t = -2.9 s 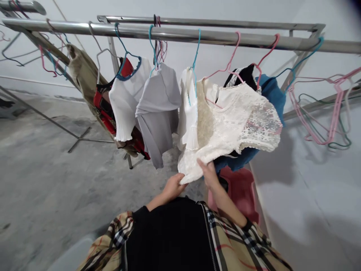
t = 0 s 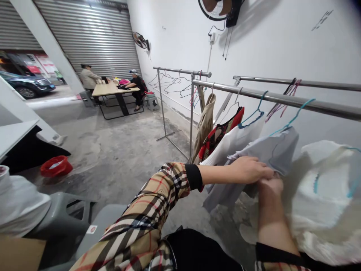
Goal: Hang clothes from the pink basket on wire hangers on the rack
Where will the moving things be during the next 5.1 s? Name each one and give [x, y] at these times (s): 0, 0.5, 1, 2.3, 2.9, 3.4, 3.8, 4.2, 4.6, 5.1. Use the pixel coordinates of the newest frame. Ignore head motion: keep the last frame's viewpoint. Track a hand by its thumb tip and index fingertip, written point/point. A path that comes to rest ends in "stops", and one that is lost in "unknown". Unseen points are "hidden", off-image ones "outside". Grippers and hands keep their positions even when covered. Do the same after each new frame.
light gray top: [265, 154] [266, 158] [264, 159] [267, 161] [270, 163] [277, 164] [258, 161] stops
left hand: [264, 176]/[268, 176] [261, 176]/[263, 175] [281, 169]/[292, 165] [282, 161]/[284, 163] [292, 168]/[295, 172] [278, 146]/[288, 133] [224, 139]/[222, 132] [212, 121]/[203, 110] unknown

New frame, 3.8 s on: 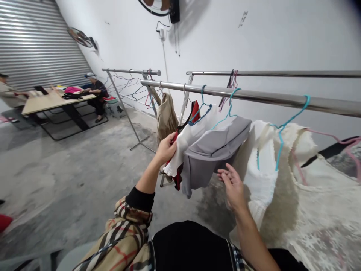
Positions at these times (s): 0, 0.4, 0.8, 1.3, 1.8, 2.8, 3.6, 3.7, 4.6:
khaki garment: [165, 119] [165, 119] [159, 124] [152, 130] [144, 133] [149, 157] [159, 189] [161, 188] [163, 187]
red patterned garment: [186, 132] [186, 132] [186, 132] [186, 132] [186, 132] [186, 132] [173, 146] [175, 145] [166, 147]
left hand: [179, 141]/[178, 132] [166, 123]/[155, 114] unknown
right hand: [222, 173]/[226, 164] [211, 186]/[209, 183] [200, 192]/[200, 192] [174, 181]/[177, 185] [165, 184]/[168, 184] [157, 173]/[161, 165] [166, 188]/[168, 187] [168, 188]/[169, 188] [173, 185]/[172, 185]

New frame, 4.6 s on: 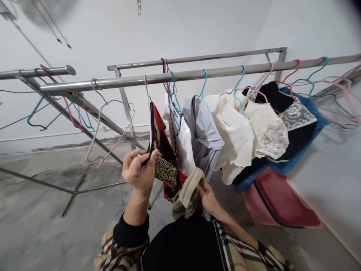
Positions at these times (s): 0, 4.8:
light gray top: [202, 135] [218, 126]
left hand: [156, 152]/[150, 157] [235, 135]/[222, 118]

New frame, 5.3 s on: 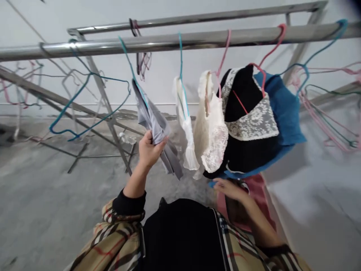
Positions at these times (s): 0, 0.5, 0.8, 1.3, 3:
light gray top: [157, 132] [150, 141] [141, 145] [155, 166] [232, 208]
white short-sleeved top: [185, 128] [185, 128] [185, 128] [185, 128] [180, 119]
turquoise wire hanger: [137, 84] [139, 103] [133, 106] [95, 122] [133, 107]
left hand: [167, 138]/[159, 138] [142, 150]/[146, 151] [142, 161]/[137, 148] [94, 158]/[48, 145] [206, 150]/[189, 118]
right hand: [215, 187]/[213, 183] [153, 163]/[153, 142] [128, 152]/[133, 139] [157, 154]/[158, 153] [230, 177]/[229, 172]

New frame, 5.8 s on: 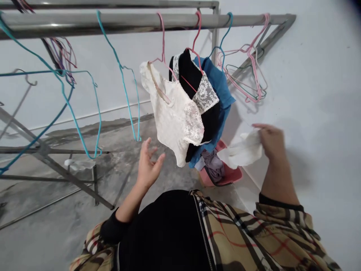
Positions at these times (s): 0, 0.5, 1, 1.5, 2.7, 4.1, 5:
white short-sleeved top: [243, 151] [215, 166] [215, 166] [215, 166] [215, 166] hidden hidden
cream lace top: [175, 113] [173, 117] [168, 121] [175, 132] [177, 116] [168, 120] [170, 123]
pink wire hanger: [164, 62] [164, 62] [164, 62] [164, 62] [164, 62] [164, 85] [112, 87]
left hand: [165, 156]/[150, 139] [191, 116]/[171, 95] [193, 111]/[180, 118] [169, 101]/[169, 104] [175, 82]/[173, 83] [180, 140]/[184, 133] [138, 137]/[145, 124]
right hand: [260, 127]/[254, 126] [202, 123]/[199, 109] [189, 124]/[186, 112] [200, 121]/[195, 112] [201, 115]/[195, 108] [177, 126]/[176, 122] [179, 121]/[177, 118]

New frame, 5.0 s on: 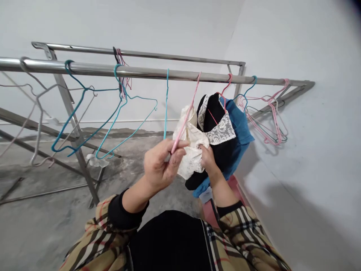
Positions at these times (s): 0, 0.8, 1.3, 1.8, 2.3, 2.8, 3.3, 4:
cream lace top: [191, 145] [256, 202] [256, 197] [234, 205] stops
black top with white lace collar: [217, 135] [217, 135] [217, 135] [222, 136] [219, 145] [217, 152] [209, 147] [207, 138]
pink wire hanger: [185, 120] [187, 123] [203, 118] stops
left hand: [180, 151]/[187, 143] [176, 162]/[174, 153] [185, 178]/[180, 180] [216, 182]/[203, 180] [243, 145]/[238, 123] [236, 135]/[227, 137] [227, 139]/[225, 137] [218, 144]/[220, 140]
right hand: [199, 144]/[198, 141] [292, 190]/[294, 189] [280, 176]/[280, 179] [243, 135]/[243, 128] [232, 138]/[228, 133] [230, 141]/[225, 141] [221, 143]/[217, 147] [219, 133]/[219, 137]

